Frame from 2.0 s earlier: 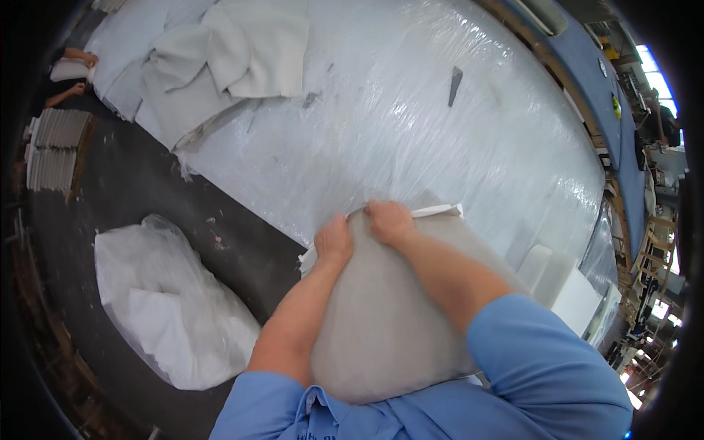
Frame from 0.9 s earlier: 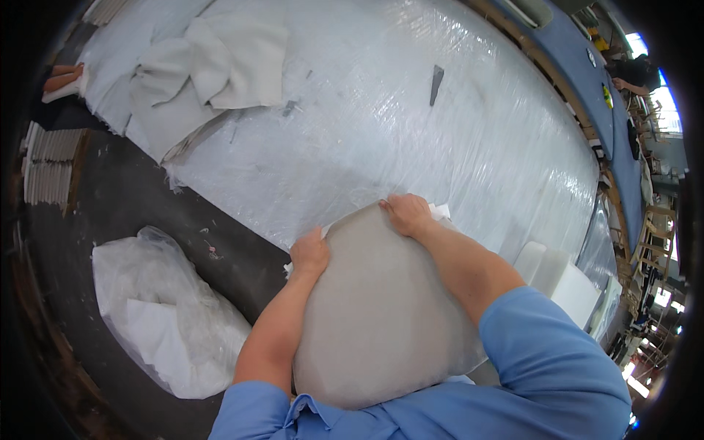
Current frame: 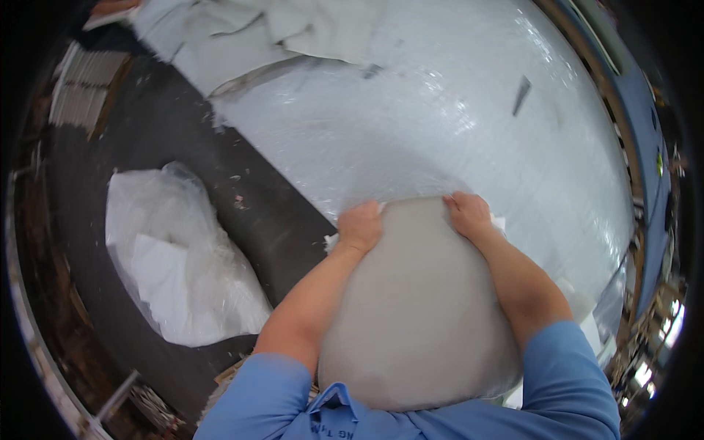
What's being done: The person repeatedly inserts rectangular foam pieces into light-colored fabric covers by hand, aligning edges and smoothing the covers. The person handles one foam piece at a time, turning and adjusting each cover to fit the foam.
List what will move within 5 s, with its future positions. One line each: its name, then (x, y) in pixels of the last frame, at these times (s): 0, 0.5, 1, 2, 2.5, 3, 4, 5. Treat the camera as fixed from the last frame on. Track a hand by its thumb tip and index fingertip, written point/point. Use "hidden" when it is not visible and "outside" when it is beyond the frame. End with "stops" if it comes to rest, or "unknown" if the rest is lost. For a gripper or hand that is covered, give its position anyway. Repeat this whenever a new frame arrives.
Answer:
foam cushion in light gray fabric cover: (420, 306) (423, 288) (437, 273) (437, 227) (441, 253) (467, 252) (419, 263) (413, 327)
left hand: (383, 207)/(371, 213) (341, 277)/(350, 267) (343, 234)/(356, 230) (251, 251)/(290, 224) (266, 171)/(310, 161) (452, 323)/(450, 231) (349, 381)/(328, 335) (408, 244)/(399, 238)
right hand: (444, 195)/(454, 206) (447, 191)/(458, 198) (451, 191)/(456, 185) (550, 210)/(521, 194) (532, 275)/(524, 259) (430, 337)/(437, 302) (540, 92)/(491, 97) (444, 254)/(441, 227)

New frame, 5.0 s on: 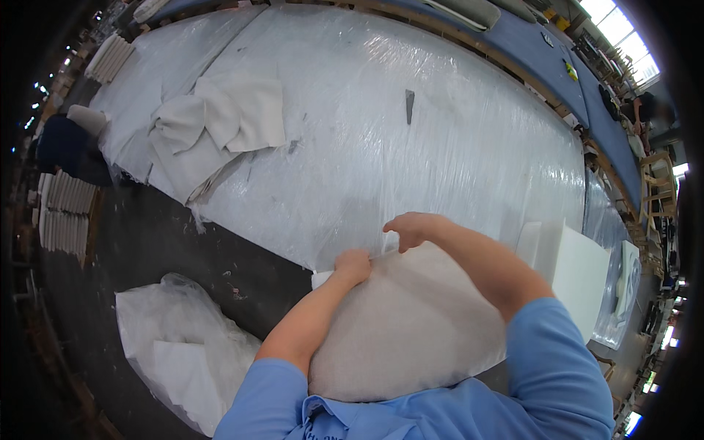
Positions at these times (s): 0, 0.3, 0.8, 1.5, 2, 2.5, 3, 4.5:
foam cushion in light gray fabric cover: (407, 324) (396, 329) (403, 310) (386, 300) (391, 300) (384, 307) (390, 323) (392, 327)
left hand: (372, 261)/(365, 260) (363, 249)/(360, 250) (356, 247)/(352, 251) (356, 247)/(342, 248) (350, 247)/(341, 249) (358, 245)/(346, 244) (349, 249)/(343, 254) (345, 289)/(333, 296)
right hand: (398, 252)/(389, 235) (383, 251)/(391, 254) (370, 238)/(374, 245) (403, 249)/(409, 251) (405, 236)/(406, 240) (415, 246)/(420, 243) (423, 236)/(429, 242) (425, 232)/(434, 238)

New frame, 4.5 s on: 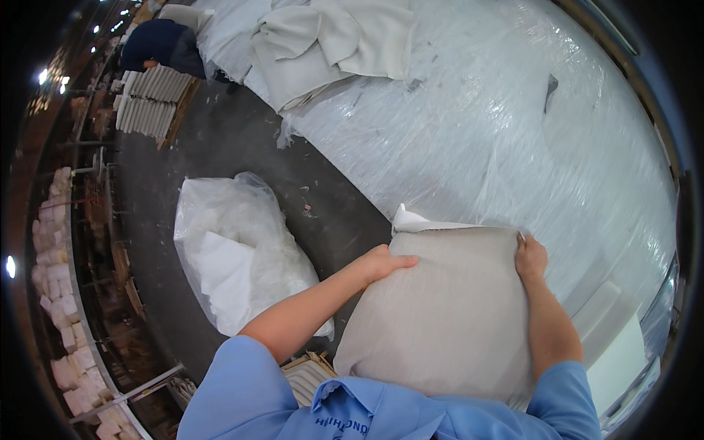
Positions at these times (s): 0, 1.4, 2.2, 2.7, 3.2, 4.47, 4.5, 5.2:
foam cushion in light gray fabric cover: (442, 317) (480, 250) (480, 269) (487, 277) (477, 279) (470, 311) (471, 306) (478, 318)
left hand: (418, 259)/(401, 258) (419, 261)/(421, 259) (409, 265)/(428, 258) (410, 263)/(432, 255) (412, 262)/(428, 248) (412, 256)/(425, 251) (413, 256)/(425, 251) (416, 243)/(407, 236)
right hand: (520, 234)/(524, 245) (404, 228)/(412, 227) (400, 254)/(407, 250) (406, 244)/(411, 241) (407, 243)/(412, 240) (382, 246)/(394, 242) (377, 243)/(390, 240) (467, 222)/(469, 220)

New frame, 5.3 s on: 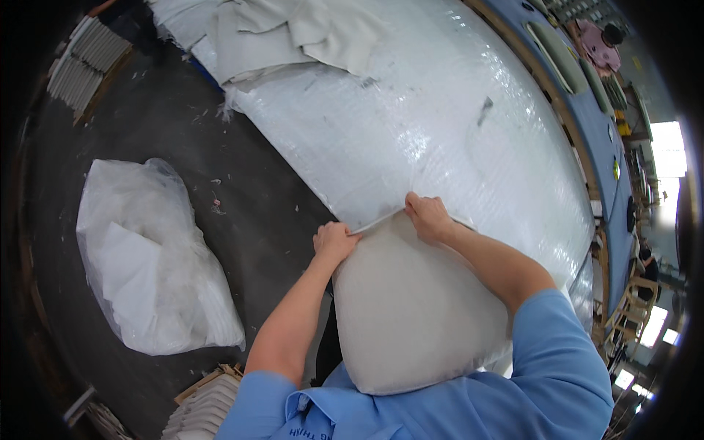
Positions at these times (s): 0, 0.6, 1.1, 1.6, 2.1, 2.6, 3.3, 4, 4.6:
foam cushion in light gray fabric cover: (418, 306) (408, 316) (420, 303) (461, 273) (431, 254) (465, 244) (456, 234) (424, 248) (401, 258)
left hand: (358, 235)/(347, 230) (348, 223)/(342, 225) (352, 256)/(349, 246) (279, 271)/(325, 267) (254, 227)/(307, 233) (367, 46)/(390, 92) (475, 278)/(520, 258) (425, 290)/(470, 291) (374, 311)/(431, 314)
right hand: (408, 212)/(410, 210) (390, 213)/(392, 214) (439, 224)/(435, 213) (545, 239)/(516, 245) (501, 231)/(479, 232) (505, 285)/(489, 272) (410, 280)/(408, 282) (389, 272)/(382, 265) (375, 278)/(375, 269)

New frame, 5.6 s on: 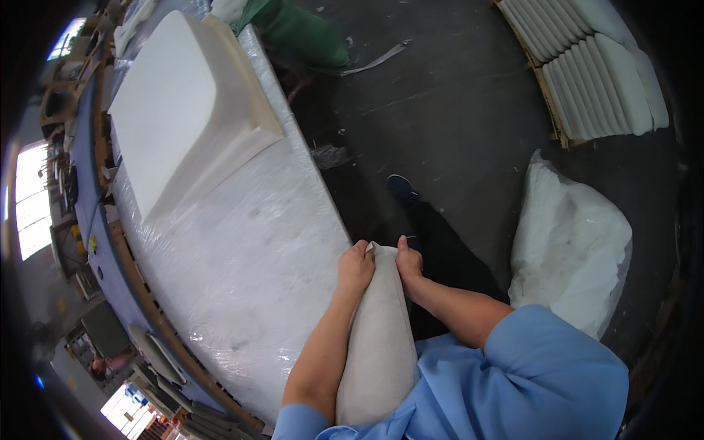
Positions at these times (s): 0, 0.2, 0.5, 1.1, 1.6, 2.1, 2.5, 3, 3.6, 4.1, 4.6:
foam cushion in light gray fabric cover: (377, 341) (382, 338) (378, 339) (367, 335) (377, 339) (371, 340) (387, 349) (358, 338) (375, 344) (424, 347) (396, 342)
left hand: (372, 247)/(368, 252) (378, 247)/(373, 250) (394, 246)/(390, 246) (395, 248)/(390, 246) (402, 249)/(398, 249) (401, 249)/(392, 252) (406, 250)/(402, 249) (394, 255)/(387, 251) (399, 248)/(394, 251) (409, 250)/(403, 250) (396, 243)/(391, 244)
right hand: (403, 234)/(394, 252) (404, 239)/(398, 258) (404, 252)/(385, 262) (414, 251)/(397, 266) (409, 251)/(406, 261) (402, 248)/(400, 256) (403, 244)/(401, 251) (404, 241)/(396, 255) (402, 251)/(403, 258) (412, 255)/(415, 259) (400, 248)/(401, 251)

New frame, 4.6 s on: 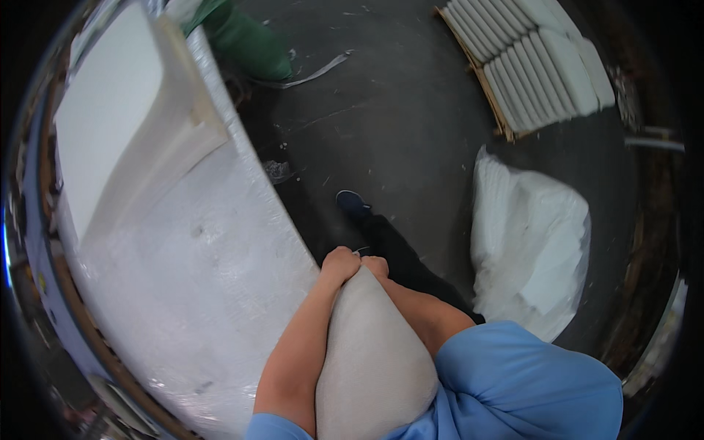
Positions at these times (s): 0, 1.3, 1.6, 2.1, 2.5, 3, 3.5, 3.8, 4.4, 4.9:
foam cushion in light gray fabric cover: (372, 357) (338, 356) (334, 355) (338, 367) (361, 367) (348, 384) (317, 434) outside outside (348, 404)
left hand: (358, 252)/(351, 254) (331, 250)/(347, 257) (336, 308)/(342, 289) (293, 399)/(289, 387) (296, 381)/(305, 379) outside/(299, 435) outside outside outside outside/(376, 432)
right hand: (359, 259)/(359, 263) (343, 257)/(342, 262) (345, 245)/(340, 261) (335, 262)/(342, 267) (332, 258)/(339, 264) (339, 242)/(340, 266) (179, 281)/(219, 321) outside (277, 401)/(236, 401) (281, 333)/(291, 290)

